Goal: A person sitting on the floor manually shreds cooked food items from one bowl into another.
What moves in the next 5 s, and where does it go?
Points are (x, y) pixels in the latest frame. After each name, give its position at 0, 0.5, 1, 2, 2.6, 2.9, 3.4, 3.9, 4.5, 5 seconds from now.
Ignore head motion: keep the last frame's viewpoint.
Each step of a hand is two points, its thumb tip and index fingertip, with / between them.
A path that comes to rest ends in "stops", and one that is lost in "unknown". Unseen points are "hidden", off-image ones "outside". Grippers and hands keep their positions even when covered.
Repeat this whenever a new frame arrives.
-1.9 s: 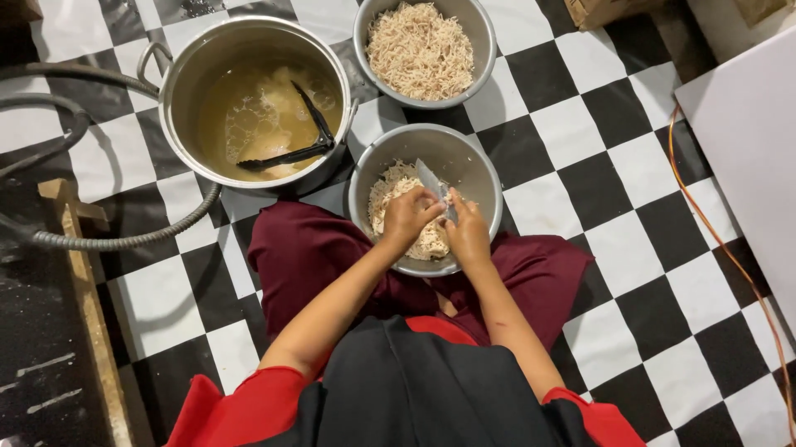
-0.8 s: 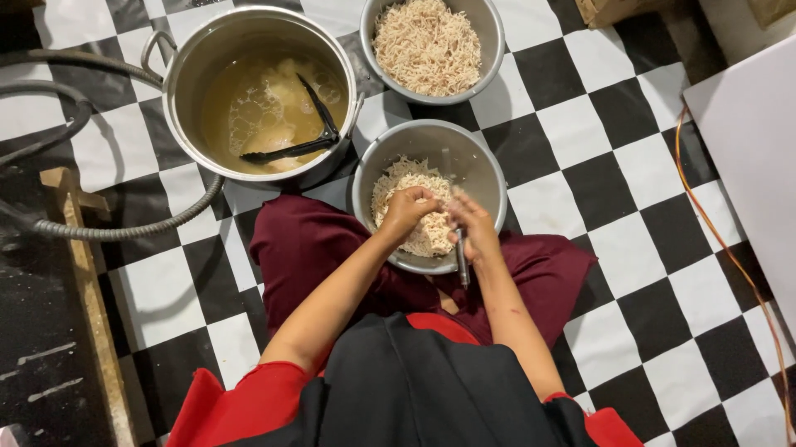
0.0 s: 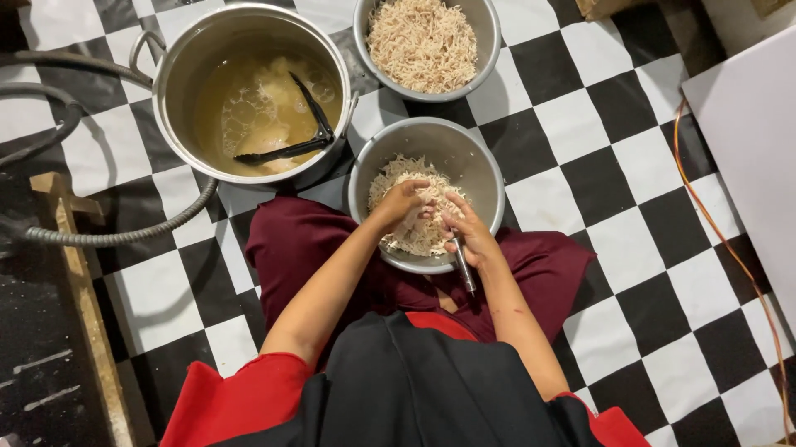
kitchen knife: (455, 241) (448, 233) (456, 214) (455, 226) (437, 235) (442, 233) (456, 209) (457, 218) (455, 221) (441, 228)
left hand: (421, 202)/(427, 183) (427, 207)/(428, 198) (425, 208)/(428, 196) (421, 203)/(423, 194) (419, 201)/(420, 195) (418, 199)/(418, 190) (420, 205)/(422, 195) stops
right hand: (445, 214)/(450, 196) (440, 205)/(443, 193) (453, 194)/(452, 188) (447, 201)/(444, 195) (428, 207)/(430, 206) (432, 208)/(431, 204) (456, 188)/(455, 188) (451, 197)/(452, 194) (449, 201)/(457, 198) (430, 208)/(433, 196)

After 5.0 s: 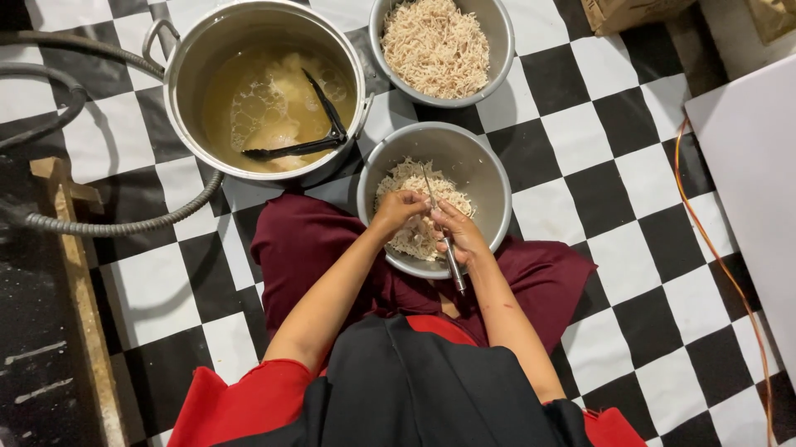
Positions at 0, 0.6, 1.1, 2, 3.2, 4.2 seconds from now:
kitchen knife: (444, 231) (447, 233) (449, 231) (439, 238) (459, 221) (441, 226)
right hand: (434, 211)/(437, 198) (440, 204)/(440, 193) (444, 202)/(443, 200) (428, 214)/(428, 197) (454, 199)/(463, 199) (436, 206)/(440, 198)

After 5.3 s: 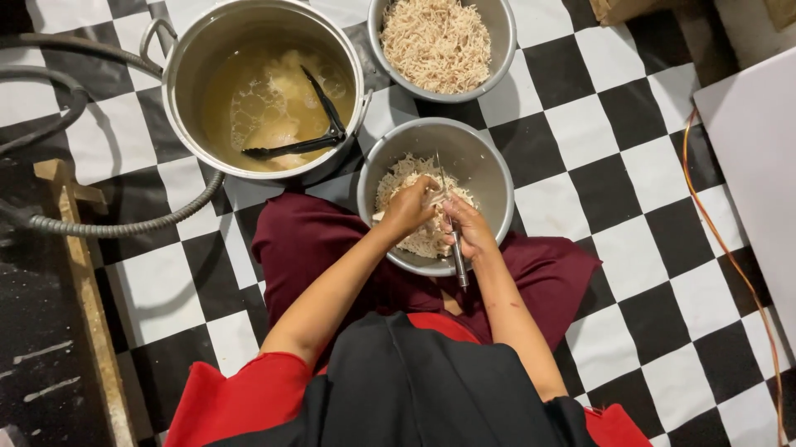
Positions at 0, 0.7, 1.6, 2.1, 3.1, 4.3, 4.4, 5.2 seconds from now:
kitchen knife: (451, 223) (450, 224) (469, 216) (456, 226) (447, 223) (451, 223) (451, 222) (459, 211)
left hand: (445, 214)/(436, 192) (432, 198)/(431, 191) (426, 198)/(425, 198) (431, 210)/(430, 192) (441, 201)/(434, 191) (436, 192)/(437, 188) (440, 189)/(437, 179) (444, 194)/(443, 189)
right hand: (446, 202)/(447, 192) (443, 208)/(439, 194) (467, 194)/(464, 181) (451, 199)/(451, 189) (442, 204)/(445, 190) (445, 210)/(445, 189) (446, 209)/(445, 190) (458, 193)/(457, 183)

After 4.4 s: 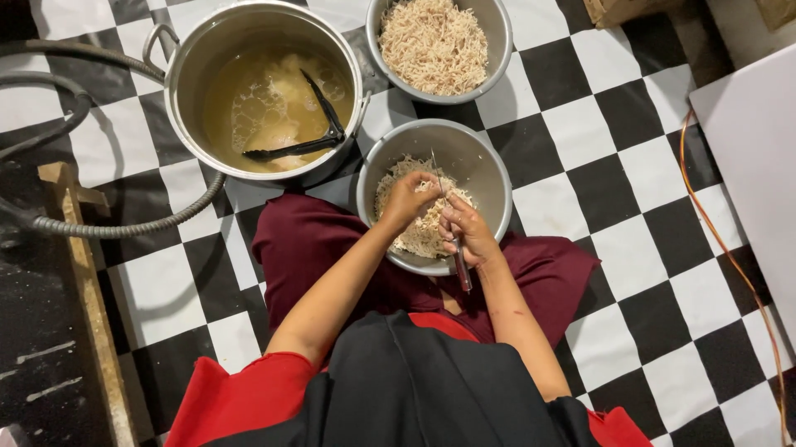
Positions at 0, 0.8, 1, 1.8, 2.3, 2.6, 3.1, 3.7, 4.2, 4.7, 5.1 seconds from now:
kitchen knife: (451, 222) (460, 212) (462, 220) (450, 222) (463, 211) (457, 223) (464, 220) (448, 230) (449, 226) (460, 220) (461, 214)
left hand: (441, 190)/(437, 180) (445, 195)/(444, 190) (436, 191)/(438, 190) (437, 189)/(438, 187) (446, 198)/(445, 192) (445, 196)/(443, 188) (443, 189)/(443, 194) (436, 165)/(447, 179) (439, 206)/(433, 195) (432, 192)/(433, 185) (443, 202)/(440, 194)
right hand: (446, 209)/(445, 191) (459, 194)/(457, 184) (458, 201)/(455, 184) (445, 204)/(446, 182) (466, 188)/(469, 193) (453, 201)/(457, 202) (463, 196)/(465, 200) (441, 205)/(439, 197) (440, 213)/(442, 185) (457, 201)/(453, 187) (462, 190)/(458, 179)

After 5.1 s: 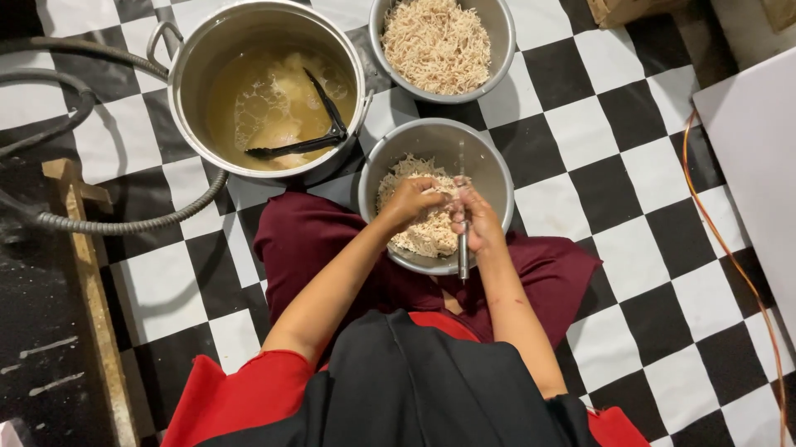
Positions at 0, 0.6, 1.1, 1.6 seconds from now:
right hand: (464, 189)/(459, 179) (453, 196)/(454, 187) (456, 206)/(457, 184) (465, 193)/(464, 184)

